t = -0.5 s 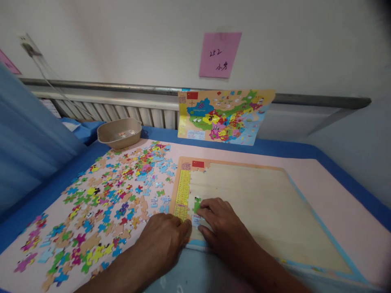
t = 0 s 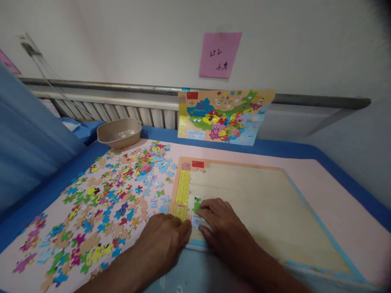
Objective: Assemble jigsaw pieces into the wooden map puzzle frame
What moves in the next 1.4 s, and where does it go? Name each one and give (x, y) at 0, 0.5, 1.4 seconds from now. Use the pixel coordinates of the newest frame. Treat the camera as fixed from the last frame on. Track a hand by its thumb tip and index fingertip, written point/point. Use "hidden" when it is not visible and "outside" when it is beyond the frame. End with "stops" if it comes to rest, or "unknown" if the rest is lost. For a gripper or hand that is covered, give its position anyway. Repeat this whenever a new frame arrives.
right hand: (204, 225)/(196, 219) (199, 228)/(195, 215) (196, 226)/(198, 217)

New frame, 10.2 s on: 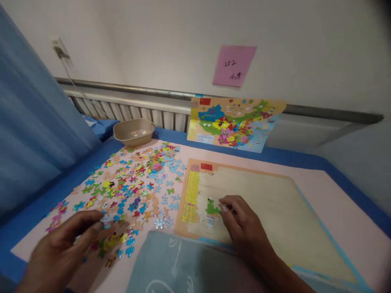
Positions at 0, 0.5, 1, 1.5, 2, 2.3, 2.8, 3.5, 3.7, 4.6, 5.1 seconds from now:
light blue jigsaw piece: (106, 221) (193, 228) (196, 232) (198, 230) (190, 226) (184, 225) (140, 221) hidden hidden hidden hidden
left hand: (98, 220)/(96, 218) (193, 223)/(188, 227) (195, 229)/(192, 231) (188, 235)/(194, 235) (183, 228)/(188, 227) (176, 227)/(183, 225) (131, 226)/(137, 220) (111, 205)/(116, 200) (122, 198)/(128, 197) (154, 195)/(153, 202) (142, 189)/(144, 195)
right hand: (223, 205)/(218, 204) (207, 235)/(202, 220) (202, 239)/(200, 233) (206, 233)/(206, 227) (224, 212)/(218, 210) (224, 211)/(218, 209) (219, 211)/(214, 211) (220, 210)/(215, 209) (220, 209)/(214, 208) (215, 226)/(208, 216) (215, 222)/(209, 215)

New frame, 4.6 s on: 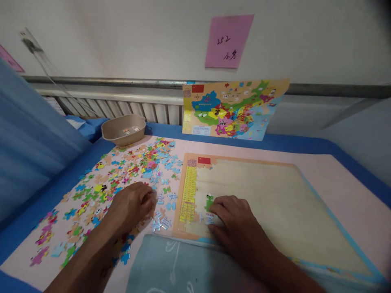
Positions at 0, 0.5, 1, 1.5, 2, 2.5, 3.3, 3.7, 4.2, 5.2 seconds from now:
left hand: (149, 196)/(148, 203) (135, 190)/(138, 197) (136, 193)/(137, 201) (144, 200)/(149, 204) (147, 205)/(146, 207) (150, 201)/(151, 206) (141, 210)/(147, 213) (154, 215)/(156, 215) (152, 210)/(150, 214) unknown
right hand: (215, 224)/(207, 213) (215, 220)/(208, 213) (212, 219)/(206, 212) (211, 216)/(205, 210) (211, 216)/(206, 213) (213, 215)/(207, 210) (211, 217)/(207, 211) (214, 219)/(207, 211) (217, 223)/(208, 213) unknown

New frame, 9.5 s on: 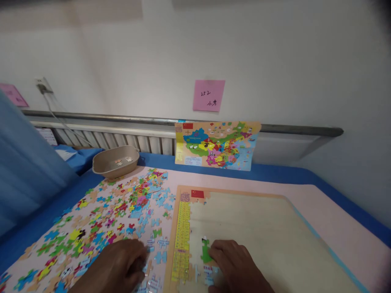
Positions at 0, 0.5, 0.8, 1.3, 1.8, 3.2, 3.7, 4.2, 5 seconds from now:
left hand: (132, 272)/(135, 272) (123, 270)/(124, 270) (122, 269)/(125, 270) (125, 268)/(129, 270) (127, 267)/(129, 270) (130, 264)/(131, 270) (130, 266)/(130, 270) (130, 266)/(130, 270) (126, 267)/(126, 270)
right hand: (218, 284)/(206, 256) (217, 276)/(207, 254) (218, 277)/(207, 255) (222, 281)/(207, 255) (217, 278)/(207, 255) (222, 283)/(206, 256) (218, 276)/(208, 255) (220, 280)/(206, 256) (214, 275)/(206, 255)

